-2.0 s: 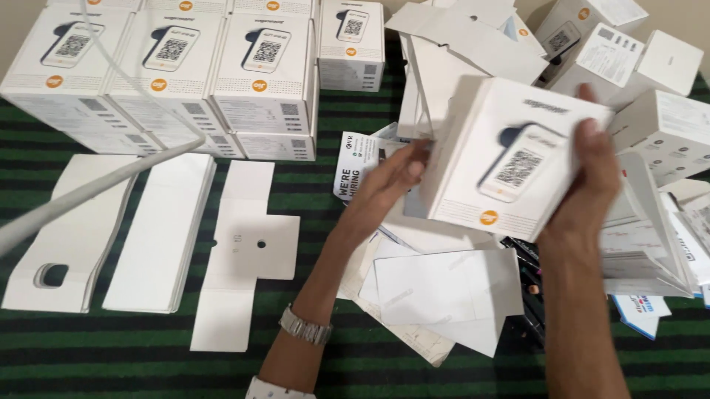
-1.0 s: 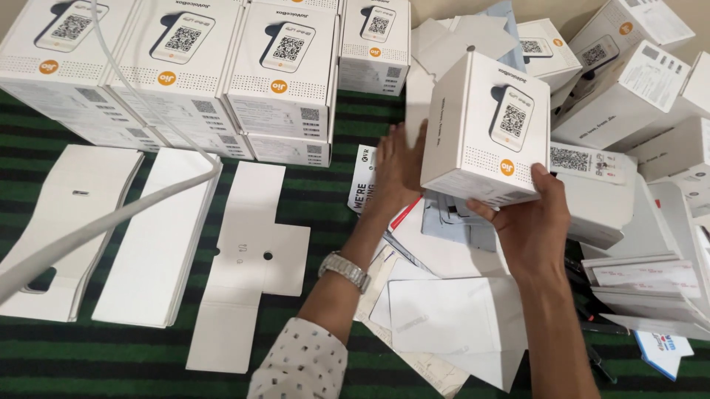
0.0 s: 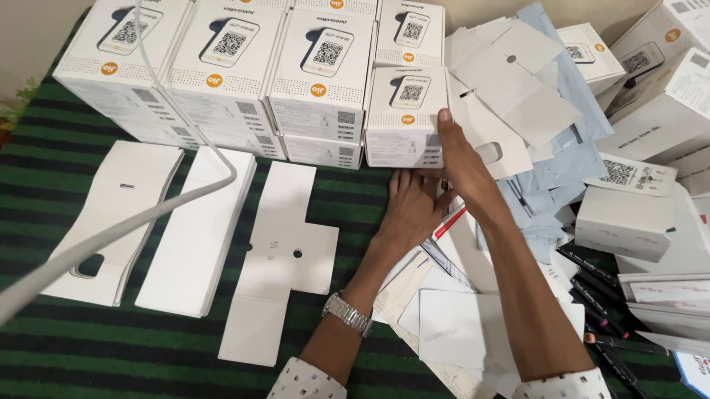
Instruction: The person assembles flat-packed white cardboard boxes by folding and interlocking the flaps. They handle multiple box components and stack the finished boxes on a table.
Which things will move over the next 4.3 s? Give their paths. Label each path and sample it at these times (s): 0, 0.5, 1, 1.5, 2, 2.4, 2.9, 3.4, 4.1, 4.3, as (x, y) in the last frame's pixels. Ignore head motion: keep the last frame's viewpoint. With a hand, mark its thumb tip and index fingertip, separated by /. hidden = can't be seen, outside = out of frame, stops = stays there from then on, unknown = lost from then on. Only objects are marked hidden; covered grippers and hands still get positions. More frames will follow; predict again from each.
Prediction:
white Jio box: (406, 114) (405, 112) (396, 101) stops
white Jio box: (663, 105) (663, 105) (663, 105) (663, 105) (663, 105) (675, 88) outside (473, 181) (490, 74) (451, 67)
pile of loose white papers and flyers: (455, 294) (458, 294) (466, 297) (466, 308) (464, 293) stops
left hand: (457, 192)/(440, 163) (458, 208)/(449, 182) (473, 226)/(452, 191) (448, 216)/(444, 184) (599, 208)/(611, 167) (612, 221)/(648, 209) (541, 179)/(541, 156) (424, 192)/(416, 163) (399, 156)/(395, 125) (413, 149)/(406, 105)
right hand: (445, 115)/(438, 130) (431, 128)/(435, 142) (436, 161)/(437, 168) (458, 175)/(458, 150) (635, 142)/outside (635, 88)/outside outside (566, 179)/(539, 176) (529, 107)/(515, 105) (472, 85)/(497, 93)

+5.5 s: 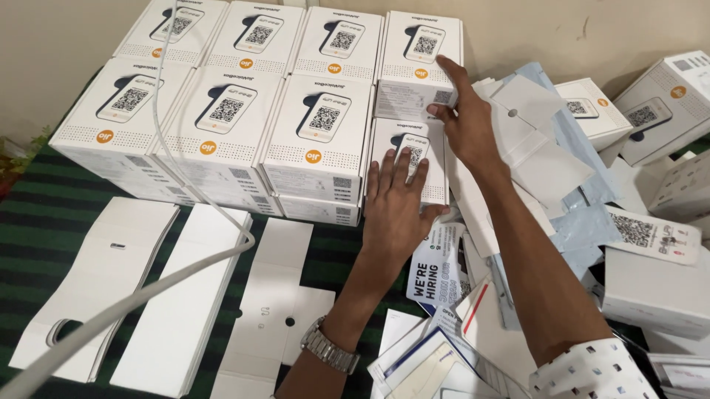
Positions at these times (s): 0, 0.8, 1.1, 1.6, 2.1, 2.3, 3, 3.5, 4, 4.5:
white Jio box: (590, 113) (590, 113) (590, 113) (566, 104) (589, 107) (649, 123) (553, 278) (498, 328) (515, 356) (510, 350)
bunch of flat white cardboard inserts: (530, 144) (530, 144) (530, 144) (497, 127) (494, 164) stops
left hand: (446, 209)/(421, 162) (617, 215)/(625, 175) (615, 170)/(618, 125) (533, 154)/(530, 102) (558, 158)/(546, 112) (605, 172)/(592, 128) (491, 267)/(466, 219) (389, 289)/(411, 245) (433, 305)/(448, 306) (429, 306)/(440, 291)
right hand: (430, 111)/(441, 59) (633, 200)/(628, 172) (623, 155)/(620, 136) (595, 108)/(610, 126) (632, 108)/(637, 120) (700, 128)/outside (611, 316)/(617, 276) (567, 343)/(532, 307) (582, 343)/(545, 312) (578, 339)/(544, 314)

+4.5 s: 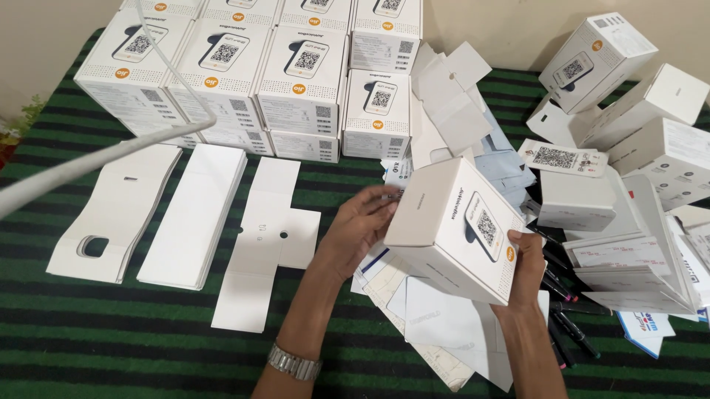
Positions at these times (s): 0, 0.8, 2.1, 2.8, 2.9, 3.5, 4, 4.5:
white Jio box: (455, 229) (417, 103) (389, 83) (378, 94) stops
pile of loose white papers and flyers: (433, 310) (433, 310) (433, 310) (433, 310) (438, 280) (445, 284) (449, 286) (457, 279)
left hand: (392, 205)/(403, 196) (387, 162)/(388, 136) (368, 191)/(352, 152) (383, 211)/(375, 181) (389, 218)/(383, 189) (407, 247)/(396, 223) (413, 245)/(403, 218) (471, 254)/(461, 223)
right hand: (515, 234)/(492, 222) (453, 114)/(452, 117) (381, 150)/(395, 122) (428, 184)/(429, 158) (447, 203)/(447, 182) (447, 274)/(459, 246) (454, 269)/(464, 243) (462, 209)/(499, 180)

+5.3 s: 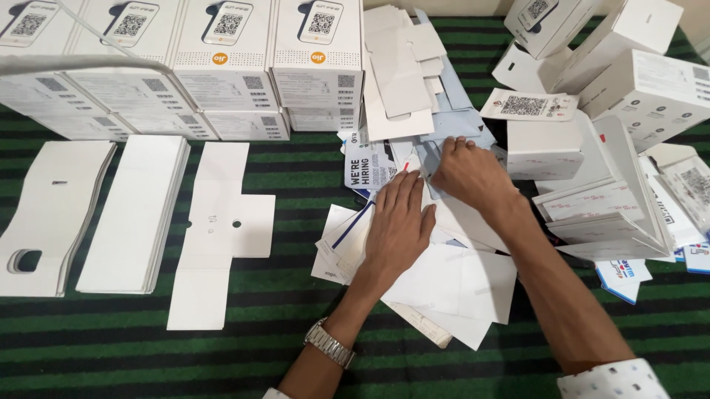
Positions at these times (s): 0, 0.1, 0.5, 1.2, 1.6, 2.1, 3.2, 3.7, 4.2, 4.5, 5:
pile of loose white papers and flyers: (422, 255) (421, 256) (423, 256) (406, 250) (438, 242) (452, 243) (467, 239) stops
white QR code stand: (539, 133) (539, 133) (539, 133) (539, 133) (539, 133) (539, 133) (539, 133) (539, 133) (539, 133) (576, 90) (589, 97)
stack of pale blue mailer bags: (457, 127) (456, 128) (463, 141) (481, 136) (481, 136) (481, 136) (481, 136) (481, 136) (481, 119) (484, 121) (487, 116)
left hand: (432, 206)/(418, 179) (432, 207)/(418, 180) (431, 206)/(417, 180) (364, 200)/(348, 175) (427, 204)/(398, 177) (429, 201)/(402, 175) (503, 226)/(517, 213) (474, 175)/(483, 154) (464, 144)/(488, 122) (457, 138)/(482, 117) (466, 158)/(480, 137)
right hand: (442, 173)/(459, 147) (446, 173)/(457, 142) (480, 173)/(480, 149) (394, 256)/(421, 206) (446, 240)/(453, 198) (460, 234)/(462, 194) (534, 242)/(535, 228) (624, 258)/(629, 240) (536, 194)/(528, 167) (531, 139)/(533, 115) (551, 123)/(541, 127)

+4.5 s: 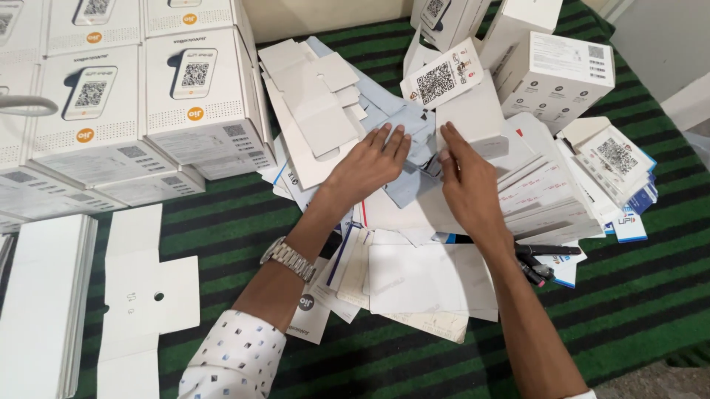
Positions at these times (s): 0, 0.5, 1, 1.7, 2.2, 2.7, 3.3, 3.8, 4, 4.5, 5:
white QR code stand: (464, 102) (457, 124) stops
stack of pale blue mailer bags: (399, 139) (391, 140) (405, 150) (439, 150) (378, 227) (350, 219) (360, 243) (340, 284) (358, 231) stops
pale blue mailer bag: hidden hidden hidden hidden (380, 230) (396, 213) (351, 214) (354, 206) (374, 196) (381, 196) (358, 196)
left hand: (385, 155)/(402, 132) (391, 177)/(397, 156) (381, 202)/(410, 179) (405, 197)/(407, 176) (351, 224)/(358, 204) (350, 213)/(345, 195) (334, 195)/(340, 188) (328, 199)/(337, 179) (352, 217)/(345, 180) (365, 214)/(349, 178) (340, 204)/(329, 176)
right hand: (445, 149)/(443, 125) (454, 134)/(454, 134) (453, 144)/(459, 117) (531, 192)/(519, 168) (405, 243)/(411, 214) (447, 198)/(453, 193) (348, 220)/(342, 210) (399, 195)/(391, 196) (417, 190)/(409, 181) (409, 193)/(409, 175) (374, 231)/(395, 192)

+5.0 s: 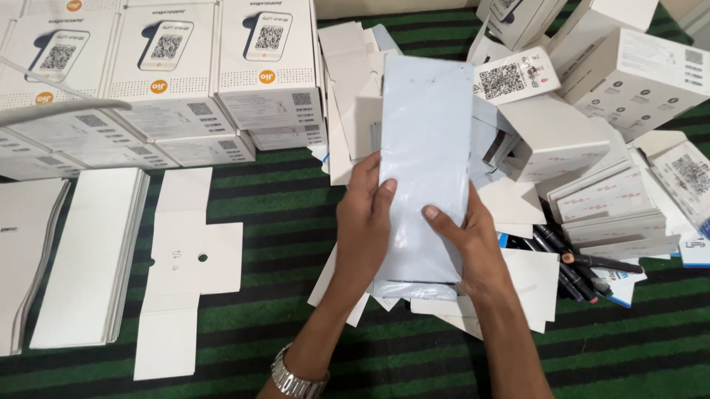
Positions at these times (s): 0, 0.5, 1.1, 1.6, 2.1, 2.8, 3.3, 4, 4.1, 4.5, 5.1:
stack of pale blue mailer bags: (410, 289) (410, 289) (410, 289) (410, 289) (410, 289) (410, 217) (386, 144) stops
pale blue mailer bag: (424, 172) (389, 223) (300, 240) (299, 241) (290, 241) stops
pale blue mailer bag: hidden hidden (415, 207) (415, 207) (415, 207) (420, 199) (439, 180) (452, 156) (447, 153) (408, 161) (421, 200)
left hand: (396, 180)/(384, 152) (339, 216)/(331, 180) (301, 240)/(293, 215) (305, 244)/(285, 219) (311, 237)/(282, 206) (391, 217)/(385, 199) (396, 187)/(383, 167) (423, 179)/(428, 159) (408, 171)/(413, 146) (388, 178)/(443, 136) (343, 194)/(342, 189)
right hand: (424, 213)/(446, 176) (389, 252)/(435, 194) (322, 256)/(334, 220) (347, 277)/(343, 246) (324, 259)/(325, 223) (425, 208)/(459, 178) (466, 183)/(474, 176) (480, 175)/(473, 154) (476, 179)/(471, 155) (459, 214)/(462, 191) (546, 182)/(612, 144)

